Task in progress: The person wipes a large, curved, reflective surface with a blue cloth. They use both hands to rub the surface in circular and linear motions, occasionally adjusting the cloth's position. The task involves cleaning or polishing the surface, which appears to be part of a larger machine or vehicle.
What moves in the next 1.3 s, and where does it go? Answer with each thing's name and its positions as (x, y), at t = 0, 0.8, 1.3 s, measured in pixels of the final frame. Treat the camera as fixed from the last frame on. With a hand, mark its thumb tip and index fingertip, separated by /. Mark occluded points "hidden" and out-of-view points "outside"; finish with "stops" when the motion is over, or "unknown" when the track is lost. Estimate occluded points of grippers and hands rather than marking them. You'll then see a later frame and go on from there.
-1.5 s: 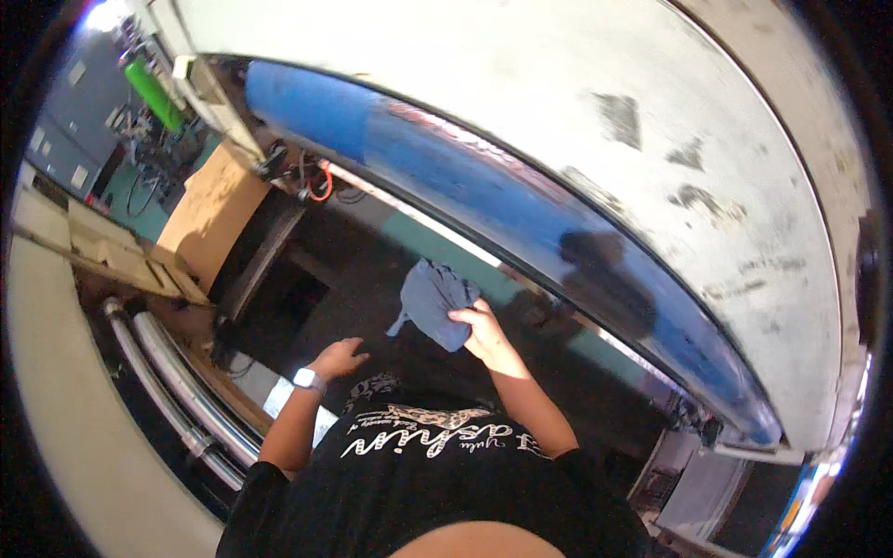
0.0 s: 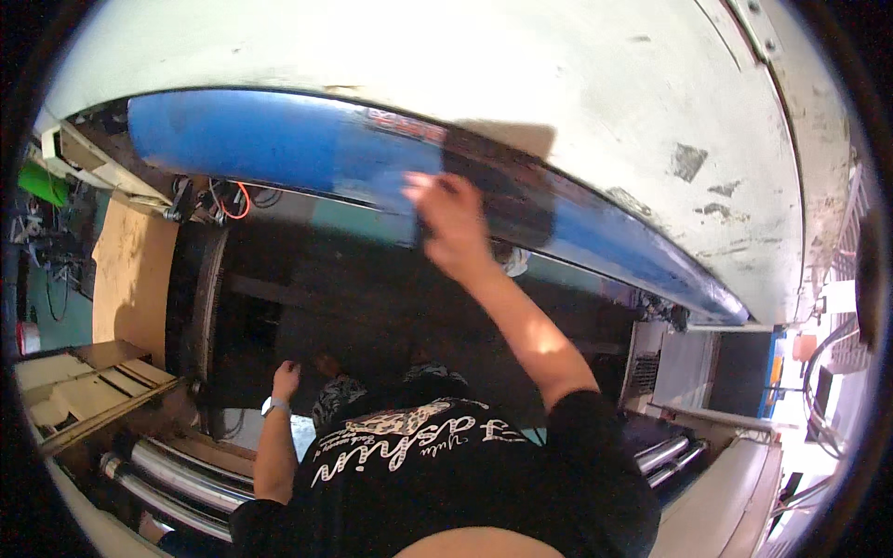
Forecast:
blue cloth: (402, 204) (555, 245) (323, 144)
left hand: (299, 365)/(295, 363) (346, 368)/(340, 368) (339, 391)/(335, 392)
right hand: (430, 226)/(413, 190) (568, 254)/(555, 224) (358, 158)/(337, 130)

